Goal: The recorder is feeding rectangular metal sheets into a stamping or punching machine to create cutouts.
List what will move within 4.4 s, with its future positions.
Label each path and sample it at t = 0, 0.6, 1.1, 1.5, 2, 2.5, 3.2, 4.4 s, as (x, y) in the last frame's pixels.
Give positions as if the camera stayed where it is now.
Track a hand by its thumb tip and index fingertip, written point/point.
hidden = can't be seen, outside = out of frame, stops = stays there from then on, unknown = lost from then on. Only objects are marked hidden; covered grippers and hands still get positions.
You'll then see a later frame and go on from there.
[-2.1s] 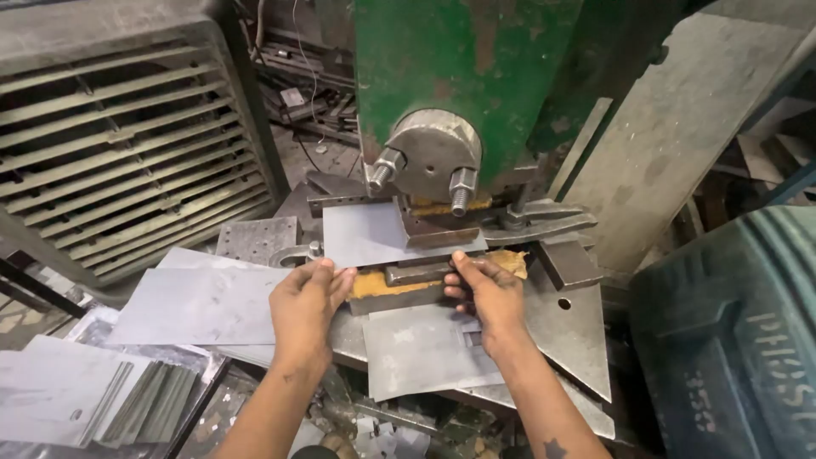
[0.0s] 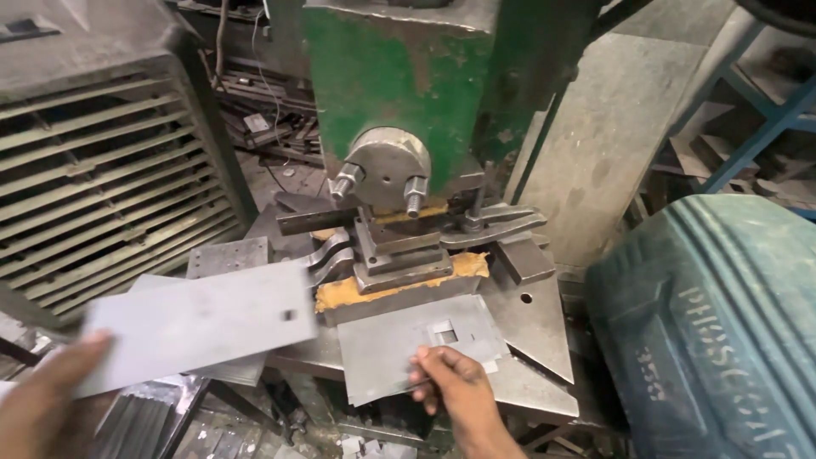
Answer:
grey rectangular metal sheet: (198, 325) (378, 254) (365, 253) (361, 245) (363, 245) (365, 244) (367, 244) (419, 341)
grey rectangular metal sheet: hidden (182, 325) (182, 325) (182, 325) (182, 325) (182, 325) (182, 325) (161, 327)
left hand: (55, 387)/(70, 372) (305, 282)/(306, 275) (299, 285)/(302, 276) (297, 291)/(299, 278) (302, 302)/(294, 276) (300, 300)/(295, 274) (305, 303)/(295, 272) (52, 369)/(61, 376)
right hand: (424, 351)/(416, 364) (419, 275)/(417, 278) (410, 275)/(408, 279) (406, 264)/(404, 274) (408, 263)/(410, 275) (408, 261)/(411, 274) (409, 261)/(411, 273) (458, 350)/(449, 369)

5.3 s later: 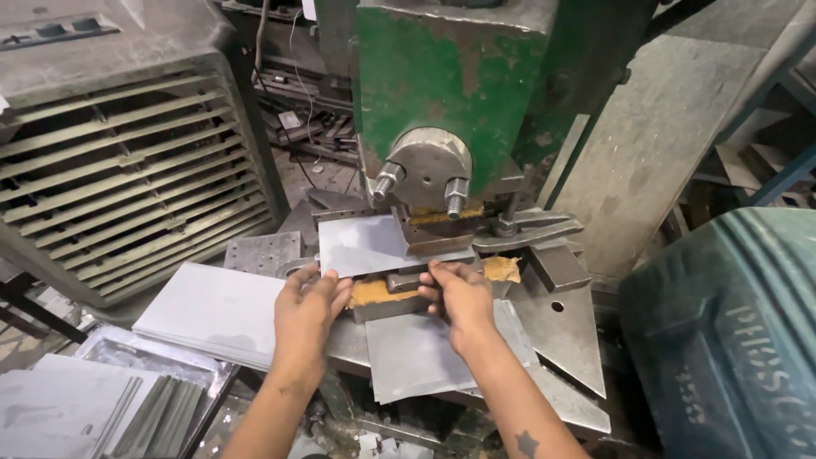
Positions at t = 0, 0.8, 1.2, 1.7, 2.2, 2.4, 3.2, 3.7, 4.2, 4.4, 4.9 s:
grey rectangular metal sheet: (396, 245) (398, 241) (398, 241) (398, 239) (403, 261) (439, 295) (445, 343) (439, 349) stops
grey rectangular metal sheet: (217, 314) (217, 314) (217, 314) (217, 314) (217, 314) (217, 314) (195, 322) (320, 273) (396, 245) stops
left hand: (330, 274)/(322, 267) (340, 293)/(325, 261) (339, 294)/(324, 260) (337, 299)/(322, 256) (344, 327)/(346, 300) (302, 306)/(302, 300) (82, 351)/(100, 352) (253, 318)/(258, 319) (340, 274)/(348, 276) (331, 272)/(325, 270) (342, 288)/(327, 265)
right hand: (436, 263)/(432, 267) (439, 260)/(439, 272) (438, 260)/(439, 271) (441, 254)/(443, 267) (457, 260)/(451, 265) (489, 313)/(485, 320) (478, 362)/(472, 374) (421, 330)/(419, 310) (448, 269)/(443, 268) (443, 262)/(441, 270) (445, 260)/(446, 274)

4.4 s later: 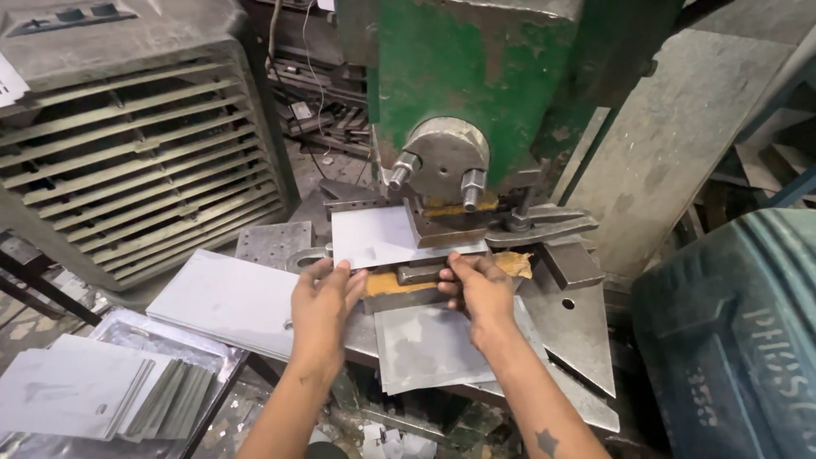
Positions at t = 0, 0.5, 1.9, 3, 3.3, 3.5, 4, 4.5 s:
grey rectangular metal sheet: (408, 237) (409, 239) (417, 236) (463, 336) (461, 341) (462, 350) stops
grey rectangular metal sheet: (232, 301) (232, 301) (232, 301) (213, 315) (234, 285) (324, 275) (335, 258) (324, 256)
left hand: (342, 264)/(335, 261) (353, 280)/(338, 256) (348, 262)/(333, 255) (146, 328)/(119, 343) (123, 298)/(140, 309) (230, 296)/(241, 299) (256, 300)/(269, 299) (250, 294)/(261, 294)
right hand: (455, 256)/(452, 264) (457, 255)/(457, 269) (460, 255)/(460, 271) (472, 345)/(471, 370) (464, 344)/(456, 369) (424, 342)/(419, 325) (414, 292)/(407, 281) (422, 297)/(415, 288)

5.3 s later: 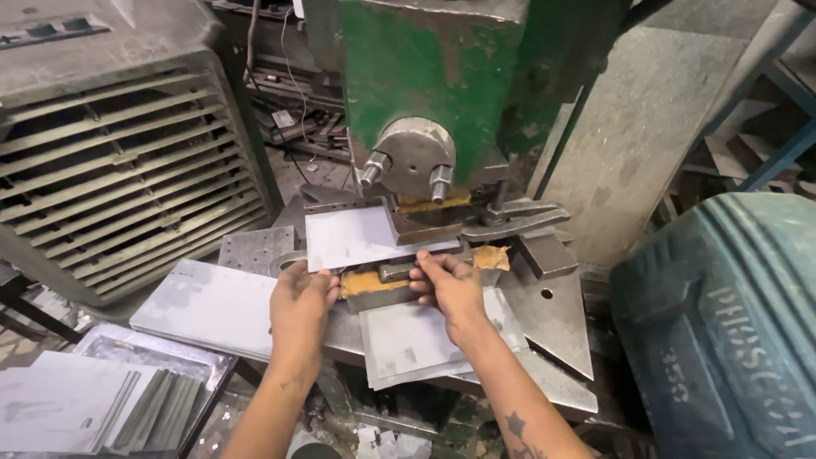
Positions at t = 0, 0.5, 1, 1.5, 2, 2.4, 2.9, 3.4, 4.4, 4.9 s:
grey rectangular metal sheet: (384, 237) (395, 237) (398, 237) (397, 234) (422, 283) (449, 331) stops
grey rectangular metal sheet: (214, 307) (214, 307) (214, 307) (214, 307) (214, 307) (221, 315) (246, 296) (320, 265) (395, 240) (398, 239)
left hand: (324, 273)/(309, 263) (338, 285)/(323, 261) (337, 288)/(325, 262) (332, 295)/(320, 255) (281, 309)/(281, 291) (171, 335)/(160, 350) (139, 326)/(157, 331) (247, 308)/(266, 307) (335, 275)/(323, 262) (344, 293)/(324, 260)
right hand: (422, 253)/(421, 265) (436, 255)/(436, 266) (439, 255)/(438, 267) (439, 250)/(439, 266) (446, 288)/(441, 296) (465, 341)/(459, 356) (454, 344)/(443, 364) (419, 302)/(409, 293) (439, 257)/(434, 267) (442, 254)/(437, 268)

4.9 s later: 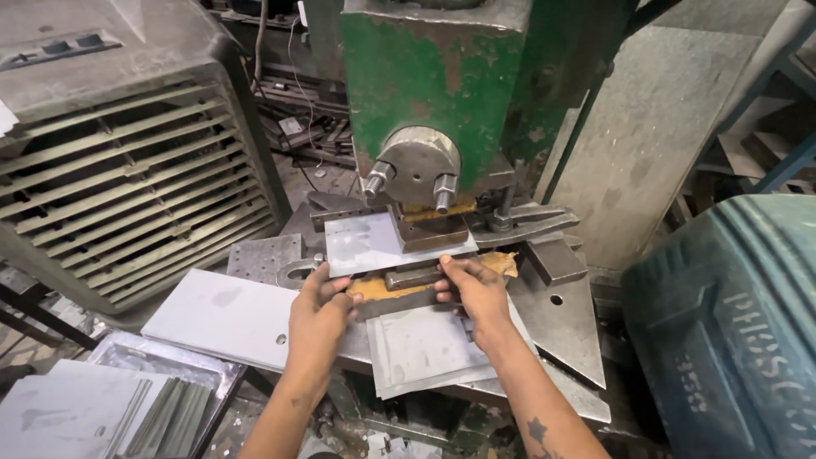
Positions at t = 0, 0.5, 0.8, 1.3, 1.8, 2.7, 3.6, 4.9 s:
grey rectangular metal sheet: (400, 244) (400, 244) (397, 238) (436, 297) (457, 336) (456, 339) stops
grey rectangular metal sheet: (226, 317) (226, 317) (226, 317) (226, 317) (217, 329) (200, 326) (378, 285) (398, 243)
left hand: (348, 299)/(329, 266) (345, 298)/(327, 267) (346, 293)/(327, 263) (231, 286)/(204, 274) (146, 350)/(134, 362) (94, 344)/(107, 362) (286, 303)/(306, 312) (349, 306)/(325, 272)
right hand: (445, 258)/(441, 272) (445, 258)/(442, 272) (445, 263)/(442, 271) (468, 313)/(463, 316) (491, 345)/(486, 371) (470, 358)/(464, 381) (424, 325)/(420, 325) (445, 258)/(445, 274)

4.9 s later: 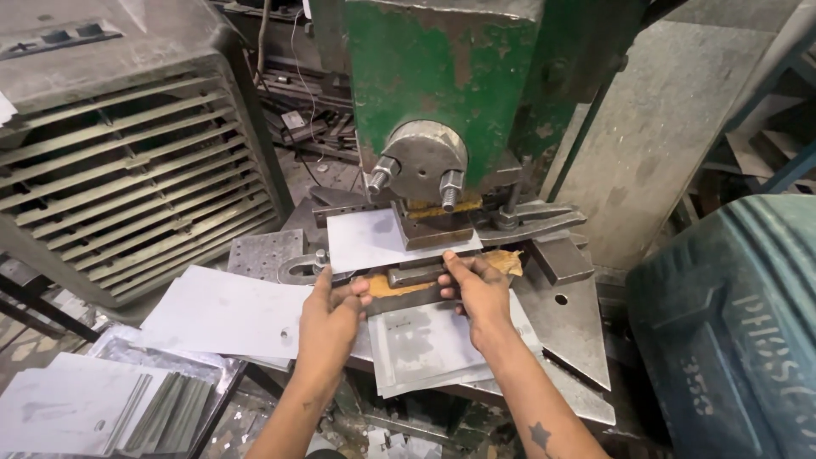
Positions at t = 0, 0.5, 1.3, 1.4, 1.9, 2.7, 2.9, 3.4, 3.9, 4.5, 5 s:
grey rectangular metal sheet: (403, 238) (404, 239) (466, 332) (465, 332) (459, 337) (459, 337) (459, 337) (459, 337) (459, 337) hidden hidden
grey rectangular metal sheet: (222, 314) (222, 314) (226, 315) (232, 311) (341, 293) (394, 240) (399, 242) (407, 240) (406, 235) (450, 327) (451, 335)
left hand: (352, 301)/(328, 267) (353, 302)/(327, 266) (167, 340)/(129, 355) (137, 338)/(145, 348) (233, 315)/(254, 325) (333, 290)/(320, 268) (342, 299)/(319, 267) (352, 296)/(333, 264) (341, 283)/(333, 261) (362, 369)/(362, 363) (384, 390)/(368, 374)
right hand: (449, 254)/(449, 270) (449, 254)/(449, 270) (489, 343)/(485, 350) (487, 349)/(480, 361) (444, 359)/(434, 360) (435, 256)/(431, 269) (438, 258)/(435, 270) (448, 256)/(441, 268) (450, 245)/(445, 255) (487, 351)/(480, 358) (523, 322)/(548, 306)

